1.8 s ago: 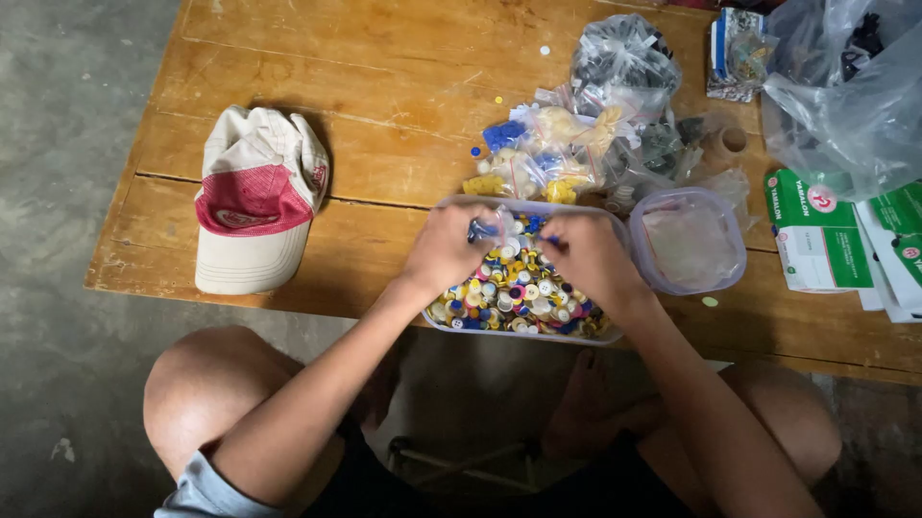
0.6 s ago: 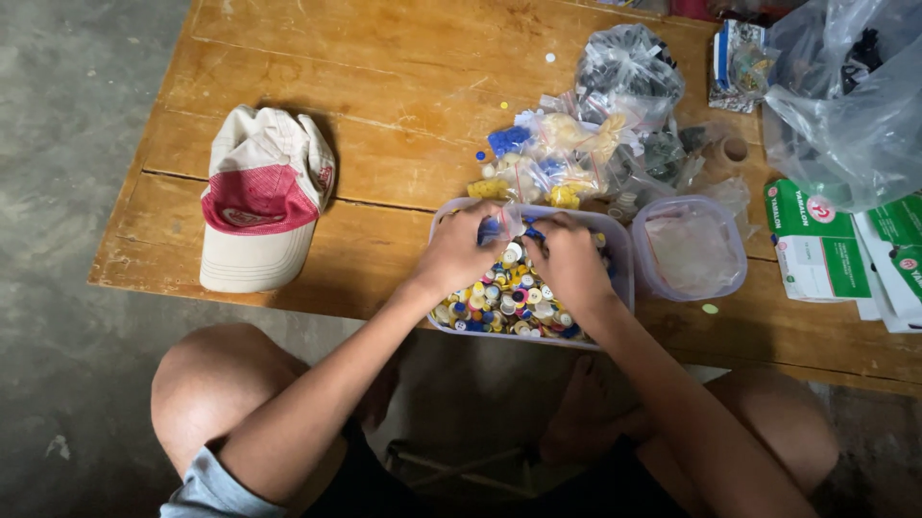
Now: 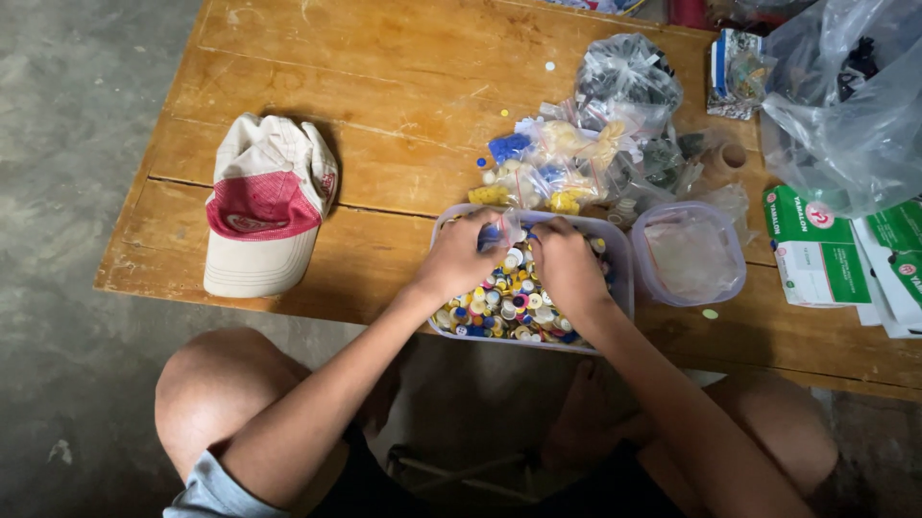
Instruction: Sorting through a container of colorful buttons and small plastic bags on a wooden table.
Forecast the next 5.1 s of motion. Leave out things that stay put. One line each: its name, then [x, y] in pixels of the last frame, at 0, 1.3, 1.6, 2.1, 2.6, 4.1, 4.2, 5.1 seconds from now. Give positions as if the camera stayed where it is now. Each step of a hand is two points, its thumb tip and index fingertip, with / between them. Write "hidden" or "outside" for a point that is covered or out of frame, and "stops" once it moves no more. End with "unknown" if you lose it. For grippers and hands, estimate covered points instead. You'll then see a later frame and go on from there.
small clear zip bag of blue buttons: [496, 232] [497, 226] [504, 240] [508, 243] [508, 246] [497, 265] [497, 267] [487, 230]
left hand: [509, 248]/[509, 223] [537, 234]/[527, 213] [532, 249]/[526, 232] [544, 261]/[532, 238] [540, 269]/[539, 251] [478, 274]/[485, 271] [476, 271]/[482, 268] [514, 237]/[521, 226]
right hand: [533, 239]/[532, 237] [548, 223]/[546, 206] [544, 241]/[521, 226] [533, 237]/[534, 227] [527, 246]/[529, 227] [527, 268]/[531, 269] [527, 266]/[532, 264] [534, 243]/[526, 237]

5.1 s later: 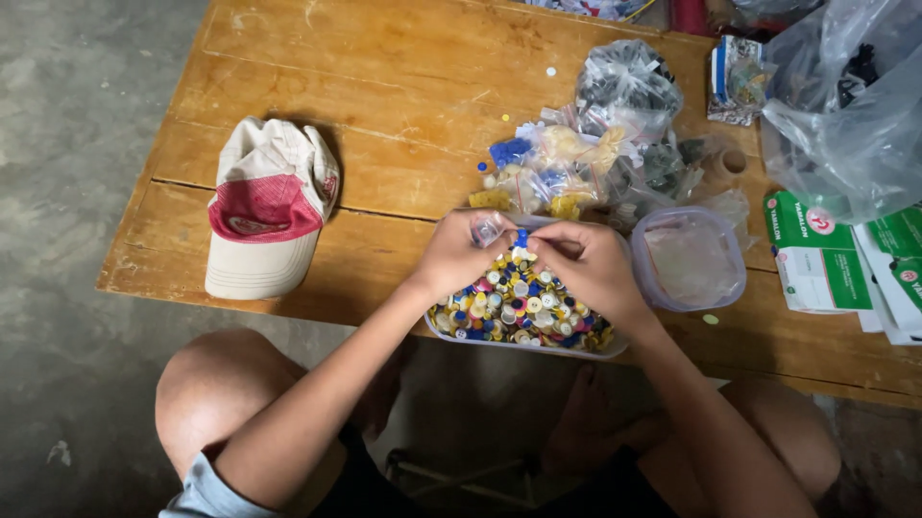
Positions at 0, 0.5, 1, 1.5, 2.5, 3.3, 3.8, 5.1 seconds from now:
small clear zip bag of blue buttons: [487, 233] [487, 230] [487, 231] [503, 246] [470, 189] [494, 237] [489, 259] [494, 262]
left hand: [513, 240]/[521, 229] [521, 241]/[525, 228] [517, 237]/[523, 224] [545, 271]/[526, 250] [487, 182]/[494, 198] [500, 252]/[490, 238] [464, 258]/[473, 263] [482, 268]/[480, 265]
right hand: [533, 247]/[526, 240] [530, 240]/[525, 233] [525, 237]/[524, 227] [526, 239]/[526, 226] [525, 292]/[522, 282] [515, 269]/[501, 267] [511, 270]/[506, 269] [508, 272]/[506, 266]

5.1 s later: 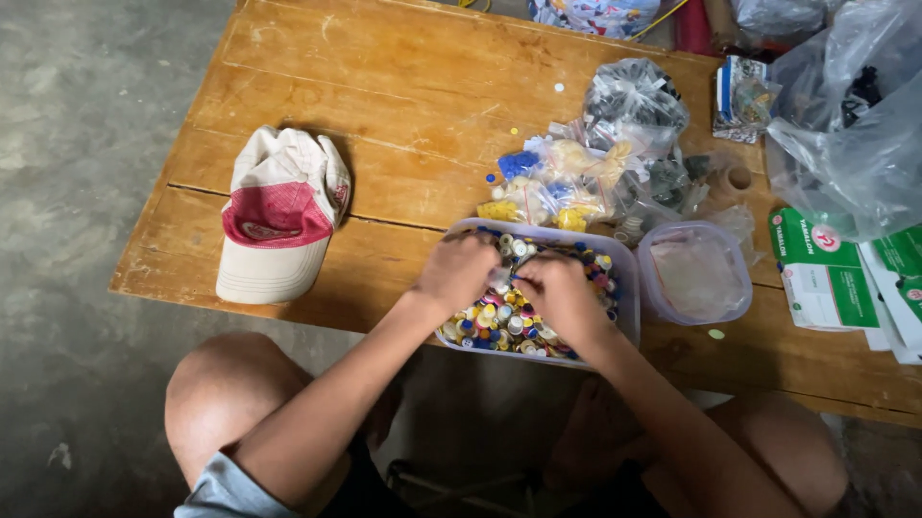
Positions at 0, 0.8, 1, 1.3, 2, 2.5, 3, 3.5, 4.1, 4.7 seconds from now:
small clear zip bag of blue buttons: [500, 275] [498, 248] [506, 257] [508, 260] [515, 272] [522, 255] [503, 211] [504, 207] [503, 220] [502, 287]
left hand: [488, 280]/[486, 277] [533, 255]/[530, 245] [546, 273]/[535, 266] [540, 275]/[529, 265] [549, 287]/[540, 265] [551, 282]/[553, 272] [530, 236]/[524, 224] [511, 237]/[502, 202] [522, 225]/[527, 211] [476, 283]/[502, 278]
right hand: [514, 285]/[513, 278] [545, 248]/[537, 241] [547, 241]/[538, 231] [539, 249]/[534, 241] [528, 265]/[522, 257] [543, 252]/[551, 244] [514, 286]/[521, 287] [548, 283]/[566, 251] [539, 270]/[526, 259] [533, 292]/[530, 278]

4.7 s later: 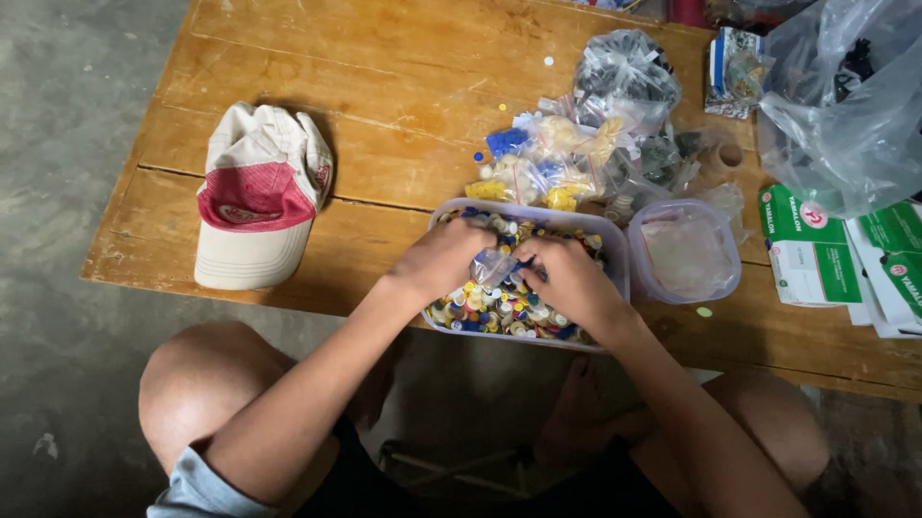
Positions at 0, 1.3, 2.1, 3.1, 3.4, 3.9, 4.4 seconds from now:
small clear zip bag of blue buttons: [491, 266] [489, 238] [486, 226] [497, 242] [486, 222] [486, 228] [486, 220]
blue button: hidden hidden hidden hidden hidden [511, 255] [515, 234]
left hand: [465, 263]/[491, 257] [495, 253]/[506, 246] [506, 241]/[506, 221] [482, 253]/[500, 241] [495, 241]/[498, 232] [505, 246]/[499, 225] [508, 233]/[506, 219]
right hand: [523, 271]/[520, 257] [507, 250]/[502, 238] [512, 252]/[510, 232] [516, 263]/[509, 257] [511, 260]/[508, 254] [511, 264]/[507, 247] [521, 240]/[516, 223]

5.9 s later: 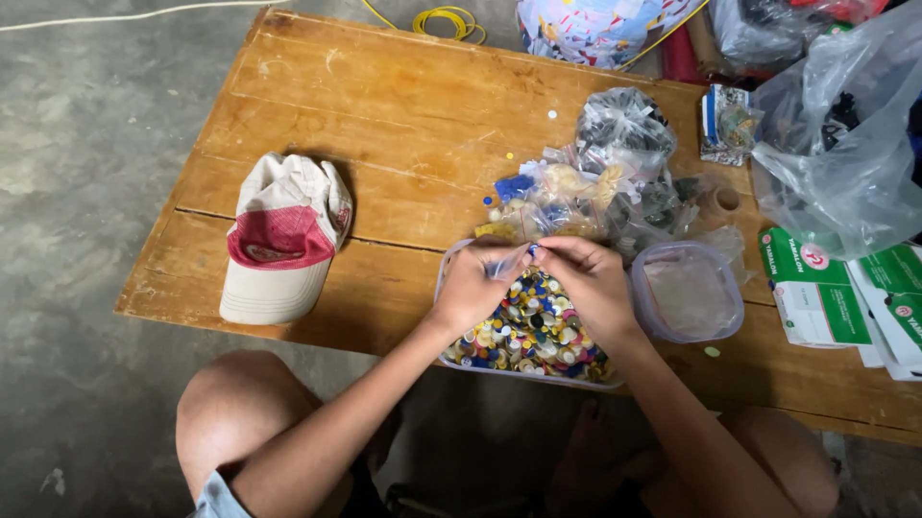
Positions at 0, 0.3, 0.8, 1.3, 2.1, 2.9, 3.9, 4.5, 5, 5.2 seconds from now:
small clear zip bag of blue buttons: [504, 266] [510, 260] [510, 278] [516, 278] [484, 229] [502, 271] [501, 275] [501, 288] stops
blue button: [532, 250] [550, 238] [521, 270] hidden hidden hidden hidden hidden hidden hidden
left hand: [532, 259]/[538, 247] [548, 259]/[540, 241] [542, 295]/[524, 291] [544, 292]/[529, 287] [516, 216]/[502, 230] [505, 290]/[502, 264] [491, 281]/[504, 268] [487, 286]/[501, 284] [491, 302]/[501, 294] [492, 299]/[502, 293]
right hand: [532, 255]/[535, 239] [555, 242]/[557, 227] [530, 271]/[521, 264] [550, 275]/[516, 259] [534, 284]/[541, 277] [523, 283]/[512, 275] [521, 292]/[514, 281] [512, 291]/[505, 283] [519, 308]/[512, 300] [518, 306]/[513, 299]

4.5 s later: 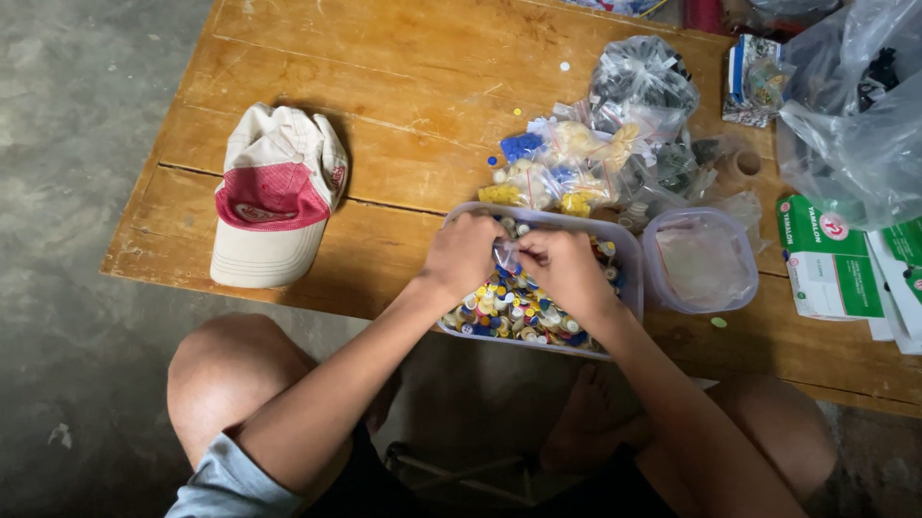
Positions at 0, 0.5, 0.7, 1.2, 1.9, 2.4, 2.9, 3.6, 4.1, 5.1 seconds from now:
small clear zip bag of blue buttons: [504, 253] [505, 263] [505, 261] [500, 231] [497, 226] [495, 225] [515, 224] [548, 250] [560, 241] [551, 253]
blue button: hidden hidden hidden [526, 240] [530, 238] [536, 232] [544, 234] [558, 236] [583, 240] hidden
left hand: [490, 250]/[505, 249] [493, 268]/[505, 259] [495, 264]/[505, 258] [517, 244]/[522, 228] [525, 236]/[524, 234] [507, 237]/[518, 224] [552, 235]/[542, 229] [578, 273]/[562, 233] [570, 260]/[564, 238] [588, 276]/[578, 257]
right hand: [516, 256]/[509, 248] [522, 274]/[516, 266] [521, 272]/[517, 265] [527, 255]/[526, 230] [526, 249]/[526, 228] [538, 247]/[531, 227] [552, 252]/[550, 234] [561, 249]/[557, 229] [587, 252]/[583, 237] [583, 248]/[560, 242]

